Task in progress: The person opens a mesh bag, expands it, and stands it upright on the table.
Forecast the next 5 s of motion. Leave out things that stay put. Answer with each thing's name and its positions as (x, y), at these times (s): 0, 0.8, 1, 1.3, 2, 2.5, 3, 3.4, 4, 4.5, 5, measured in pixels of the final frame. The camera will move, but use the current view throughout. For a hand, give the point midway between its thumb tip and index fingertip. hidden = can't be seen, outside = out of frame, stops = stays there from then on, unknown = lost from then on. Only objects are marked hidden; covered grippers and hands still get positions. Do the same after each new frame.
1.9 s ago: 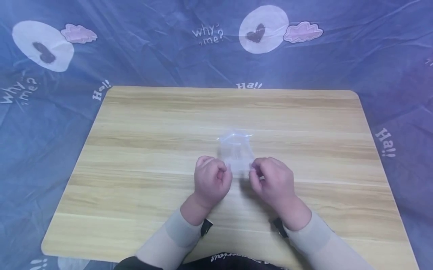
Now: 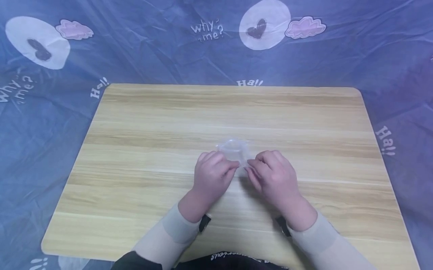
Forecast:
small translucent white mesh bag: (235, 154) (241, 150) (238, 151) (239, 150) (227, 162) (225, 164) (230, 163) (231, 154) (239, 153) (240, 155) (243, 157)
left hand: (241, 164) (235, 166) (232, 167) (231, 168) (226, 164) (229, 185) (229, 170) stops
right hand: (254, 163) (261, 164) (262, 165) (262, 169) (257, 165) (246, 171) (250, 166) (255, 167) (261, 174) (264, 140) (256, 141)

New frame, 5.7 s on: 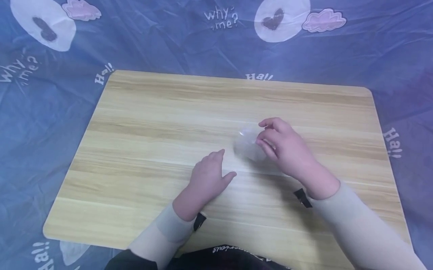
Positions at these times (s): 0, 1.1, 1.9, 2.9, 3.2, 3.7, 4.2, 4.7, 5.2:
small translucent white mesh bag: (251, 145) (246, 154) (242, 158) (249, 149) (250, 147) (252, 148) (252, 147) stops
left hand: (233, 162) (234, 167) (231, 165) (235, 150) (236, 149) (239, 153) (245, 156) stops
right hand: (263, 142) (254, 156) (251, 163) (269, 151) (270, 150) (271, 147) (272, 145) stops

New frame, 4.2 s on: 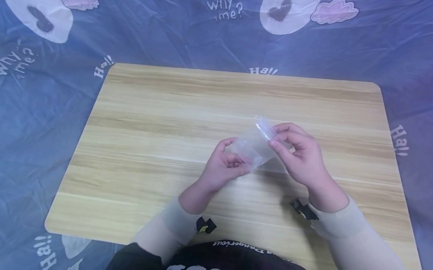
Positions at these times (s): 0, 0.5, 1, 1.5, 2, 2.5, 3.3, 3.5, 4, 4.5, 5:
left hand: (249, 155) (249, 154) (249, 154) (236, 153) (239, 156) (239, 157) (236, 152) (236, 149) (242, 154) (240, 155) (248, 158)
right hand: (277, 143) (279, 142) (279, 142) (265, 148) (261, 152) (261, 152) (265, 147) (270, 148) (277, 149) (278, 147) (279, 145)

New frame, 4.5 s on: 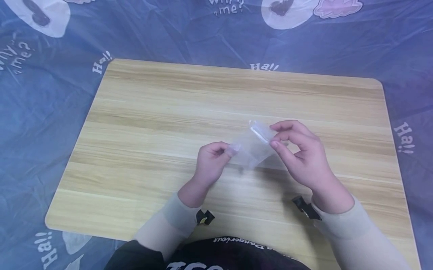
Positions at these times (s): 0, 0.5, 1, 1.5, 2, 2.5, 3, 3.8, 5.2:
left hand: (240, 152) (249, 155) (252, 159) (261, 170) (263, 173) (241, 152) (243, 154) (243, 154) (243, 149)
right hand: (279, 144) (280, 142) (281, 143) (281, 142) (279, 140) (272, 139) (269, 141) (271, 141) (279, 142)

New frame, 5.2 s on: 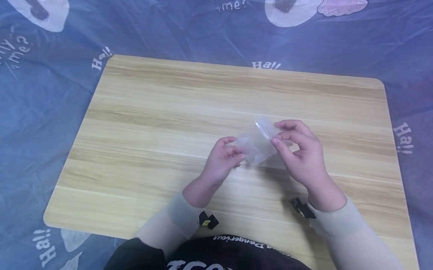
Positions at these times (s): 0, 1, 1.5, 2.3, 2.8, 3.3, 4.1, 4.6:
left hand: (245, 148) (251, 155) (236, 142) (238, 148) stops
right hand: (281, 141) (282, 140) (281, 145) (270, 148) (268, 153) (267, 154) (272, 145) (266, 150)

